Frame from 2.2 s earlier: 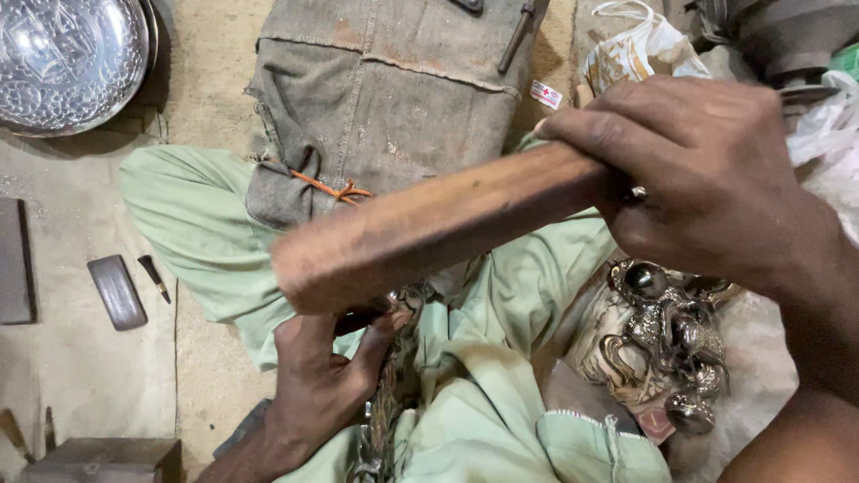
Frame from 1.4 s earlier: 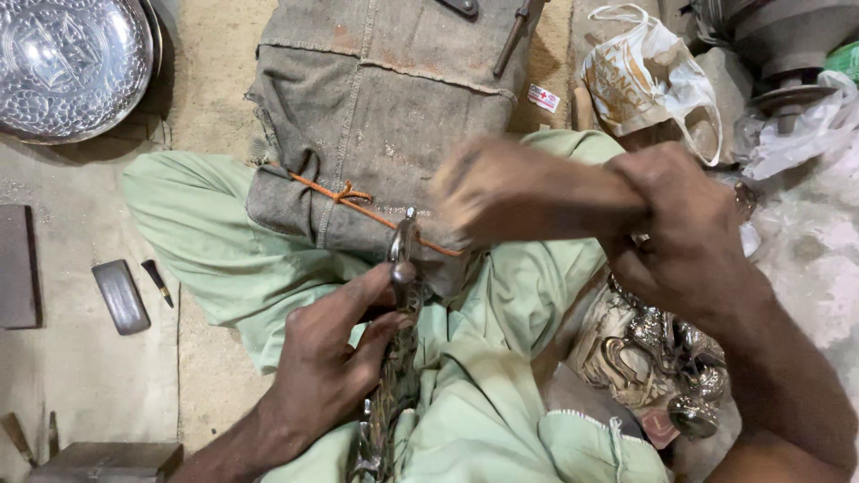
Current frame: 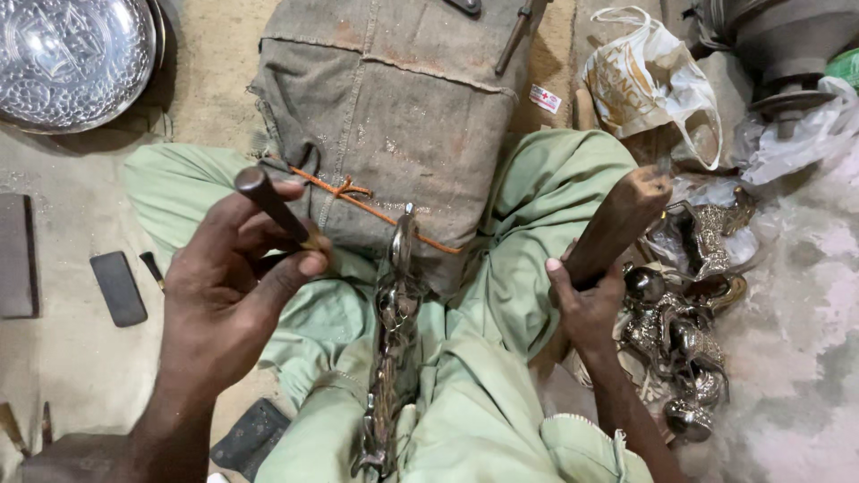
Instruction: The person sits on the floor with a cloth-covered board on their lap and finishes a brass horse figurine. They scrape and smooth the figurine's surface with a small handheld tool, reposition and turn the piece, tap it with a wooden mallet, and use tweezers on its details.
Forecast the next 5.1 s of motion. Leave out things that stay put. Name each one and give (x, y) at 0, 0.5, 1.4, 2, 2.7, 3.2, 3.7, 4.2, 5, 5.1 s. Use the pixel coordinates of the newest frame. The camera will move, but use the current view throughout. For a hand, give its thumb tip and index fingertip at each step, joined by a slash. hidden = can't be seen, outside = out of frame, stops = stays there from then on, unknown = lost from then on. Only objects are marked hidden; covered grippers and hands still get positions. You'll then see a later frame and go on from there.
wooden mallet stick: (612, 231) (551, 185) (502, 202) (463, 102) (483, 115) (485, 189) (493, 174) (509, 138) (538, 178) (528, 190)
dark-handled chisel with brass collar: (293, 225) (384, 261) (391, 271) (389, 252) (387, 253) (388, 259) (387, 257) (388, 262) (274, 237) (275, 239)
left hand: (317, 259)/(293, 184) (385, 298)/(379, 231) (388, 301)/(380, 243) (386, 286)/(377, 223) (387, 289)/(380, 225) (388, 287)/(376, 225) (387, 288)/(379, 221) (384, 295)/(385, 227) (303, 268)/(271, 204) (306, 278)/(272, 211)
right hand: (551, 261)/(571, 253) (514, 240)/(542, 209) (598, 186)/(572, 155) (551, 166)/(529, 141) (556, 180)/(545, 152) (571, 188)/(546, 165) (576, 185)/(560, 156) (593, 193)/(562, 155) (538, 212)/(549, 188) (520, 222)/(539, 201)

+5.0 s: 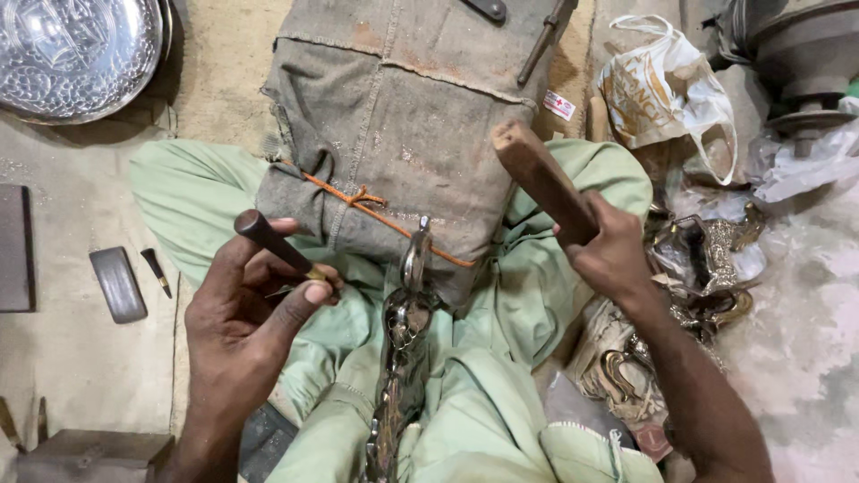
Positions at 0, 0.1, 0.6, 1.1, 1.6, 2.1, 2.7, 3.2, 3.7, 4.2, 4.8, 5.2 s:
wooden mallet stick: (550, 188) (539, 199) (532, 248) stops
dark-handled chisel with brass collar: (293, 255) (294, 257) (428, 329) (487, 311) (442, 357) (370, 421) (437, 183) (454, 294) (435, 324) (439, 339) (460, 348) (471, 353)
brass horse figurine with golden mane and ball: (403, 346) (403, 346) (403, 346) (403, 346) (400, 360) outside (348, 185) (343, 137) (363, 156) (381, 159) (383, 173) (383, 173)
knotted orange cord: (378, 216) (378, 216) (378, 216) (378, 216) (378, 216) (378, 216) (378, 216) (378, 216) (378, 216) (334, 225) (358, 279) (337, 262)
left hand: (322, 287)/(291, 220) (324, 298)/(291, 226) (401, 373)/(408, 323) outside/(393, 386) outside/(384, 452) outside (333, 314)/(319, 244) (340, 255)/(332, 200) (377, 293)/(351, 217) (393, 306)/(373, 234) (325, 289)/(319, 268) (245, 237)/(247, 220)
right hand: (555, 228)/(567, 204) (535, 235)/(554, 216) (449, 362)/(430, 313) (477, 302)/(486, 294) (409, 379)/(422, 346) outside/(355, 405) (380, 229)/(429, 165) (429, 287)/(436, 273) (409, 303)/(425, 305) (410, 324)/(418, 327) (423, 313)/(440, 328) (444, 317)/(455, 335)

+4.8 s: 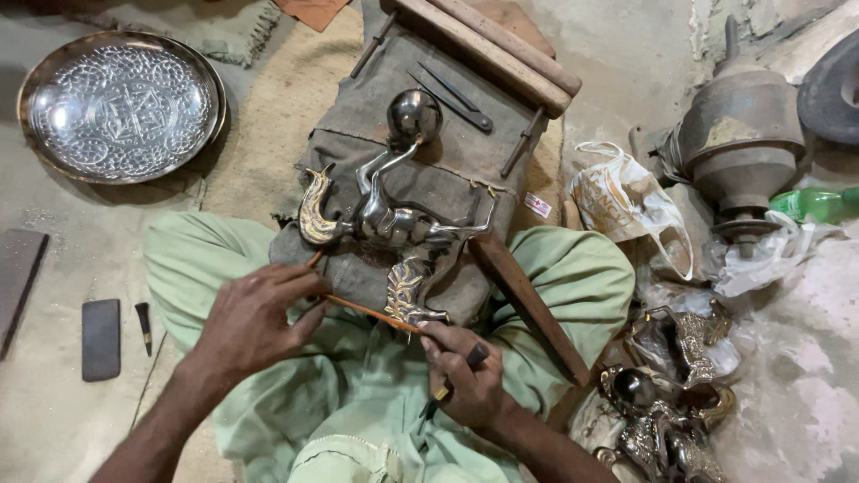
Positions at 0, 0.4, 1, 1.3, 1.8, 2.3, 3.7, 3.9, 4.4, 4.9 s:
dark-handled chisel with brass collar: (456, 376) (467, 383) (546, 245) (480, 193) (463, 231) hidden (367, 222) stops
dark metal tweezers: (455, 101) (455, 101) (455, 101) (455, 101) (455, 101) (452, 99) (462, 258) (452, 257) (458, 244) (446, 250)
knotted orange cord: (362, 310) (346, 292) (406, 333) stops
left hand: (333, 309)/(330, 292) (265, 262)/(269, 249) (233, 202)/(208, 181) (294, 191)/(288, 135) (398, 292)/(461, 240) (335, 349)/(374, 329) (414, 246)/(348, 212) (410, 243)/(347, 211) stops
right hand: (422, 341)/(438, 353) (441, 348)/(452, 361) (543, 258)/(522, 224) (469, 208)/(424, 130) (452, 102)/(454, 78) (457, 116)/(460, 98) (450, 270)/(446, 223) (437, 268)/(430, 221) (454, 259)/(445, 214) (435, 257)/(422, 219)

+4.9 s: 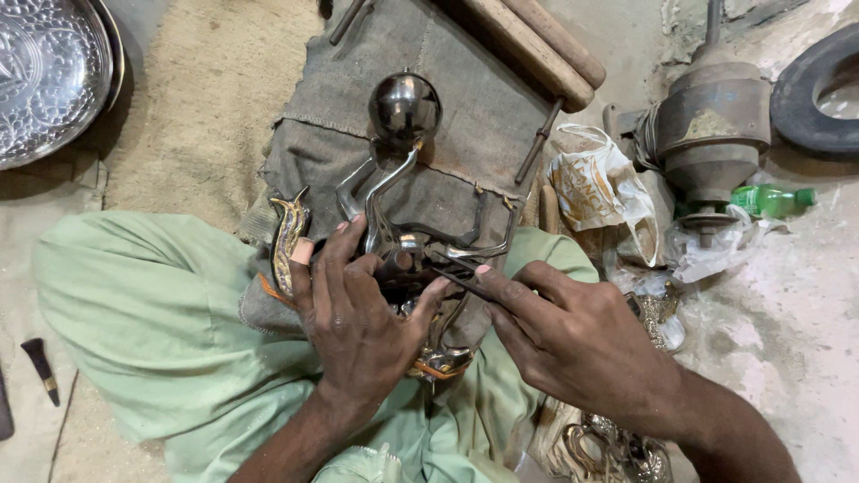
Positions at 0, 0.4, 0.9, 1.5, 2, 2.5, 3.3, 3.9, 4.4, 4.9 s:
dark-handled chisel with brass collar: (392, 268) (389, 267) (387, 269) (387, 270) (387, 285) (384, 286) (381, 286) (379, 285) (372, 285) (315, 288)
brass horse figurine with golden mane and ball: (408, 263) (410, 261) (406, 261) (404, 261) (404, 263) (401, 264) (396, 264) (397, 262) (388, 268) (357, 270)
dark metal tweezers: (478, 284) (477, 280) (466, 272) (464, 274) (468, 293) (464, 293) (445, 295) (447, 291) (427, 280) (376, 261)
left hand: (445, 281)/(375, 261) (441, 281)/(377, 265) (439, 277)/(375, 263) (435, 281)/(374, 260) (431, 292)/(371, 272) (426, 293)/(370, 272) (418, 293)/(363, 270) (416, 290)/(362, 269) (404, 297)/(351, 269) (326, 293)/(298, 246)
right hand: (495, 319)/(480, 275) (491, 316)/(481, 278) (490, 308)/(473, 262) (492, 313)/(479, 267) (486, 328)/(469, 277) (476, 328)/(468, 272) (461, 346)/(464, 286) (460, 337)/(459, 281) (446, 315)/(472, 301) (430, 285)/(434, 277)

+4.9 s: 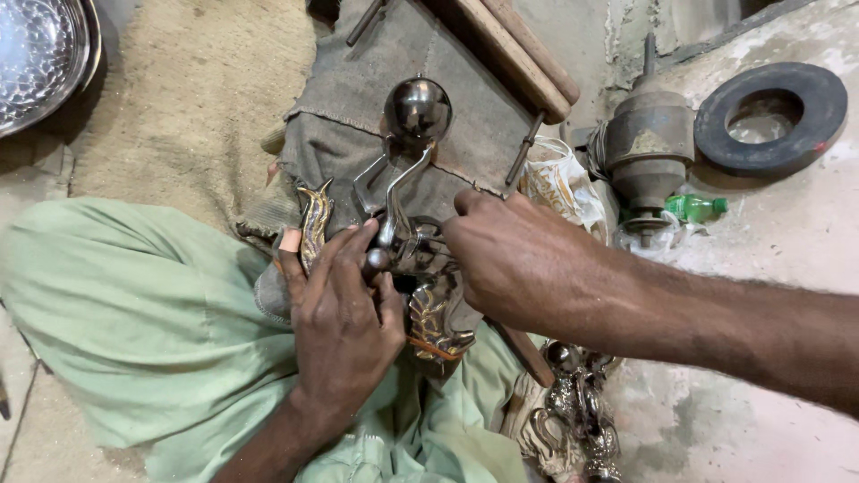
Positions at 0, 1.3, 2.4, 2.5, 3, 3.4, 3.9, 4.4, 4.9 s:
dark-handled chisel with brass collar: (374, 268) (357, 274) (348, 287) (349, 286) (348, 281) (365, 262) (378, 278) (367, 324) (458, 320)
brass horse figurine with golden mane and ball: (413, 252) (401, 246) (411, 249) (410, 246) (410, 243) (417, 248) (432, 272) (435, 299) (445, 302)
dark metal tweezers: (438, 243) (448, 284) (464, 241) (464, 237) hidden hidden hidden hidden (535, 331)
left hand: (380, 274)/(365, 229) (358, 285)/(356, 228) (354, 278)/(357, 236) (354, 279)/(358, 235) (353, 269)/(358, 231) (366, 282)/(367, 231) (382, 312)/(379, 256) (395, 337)/(388, 277) (486, 330)/(450, 309)
right hand: (489, 262)/(488, 256) (484, 330)/(468, 301) (511, 252)/(540, 235) (508, 247)/(540, 228) (503, 237)/(494, 206) (523, 239)/(532, 220) (521, 274)/(546, 258) (525, 294)/(511, 290) (554, 363)/(546, 330)

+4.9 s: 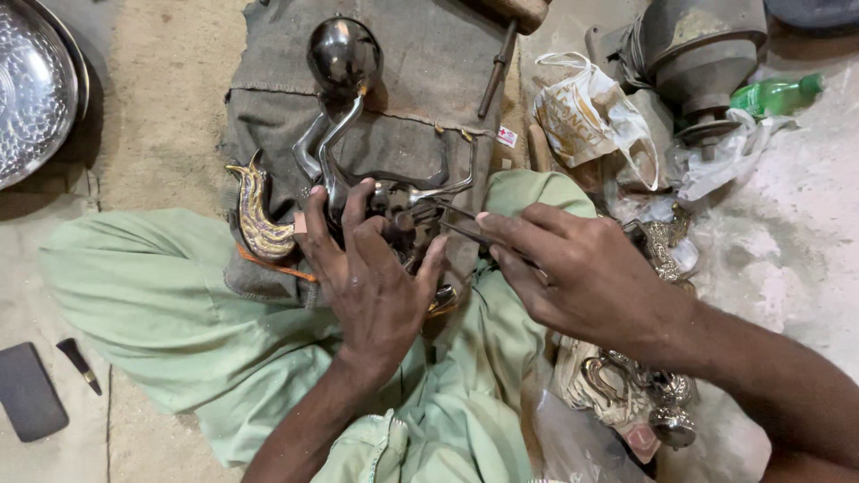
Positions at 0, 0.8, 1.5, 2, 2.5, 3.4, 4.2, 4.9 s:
dark-handled chisel with brass collar: (399, 232) (398, 226) (393, 220) (387, 214) (386, 211) (387, 211) (386, 224) (383, 222)
brass horse figurine with golden mane and ball: (381, 215) (373, 208) (373, 208) (366, 209) stops
dark metal tweezers: (472, 228) (456, 223) (462, 221) hidden hidden (431, 214) (456, 223) (457, 234)
left hand: (440, 241)/(379, 218) (433, 228)/(377, 213) (434, 224)/(374, 210) (428, 210)/(367, 202) (427, 207)/(367, 202) (429, 207)/(366, 202) (418, 223)/(365, 210) (421, 228)/(367, 214)
right hand: (499, 259)/(485, 226) (486, 269)/(474, 221) (511, 239)/(466, 212) (484, 253)/(449, 219) (483, 240)/(458, 209) (483, 237)/(472, 216) (456, 248)/(476, 225) (455, 256)/(476, 231)

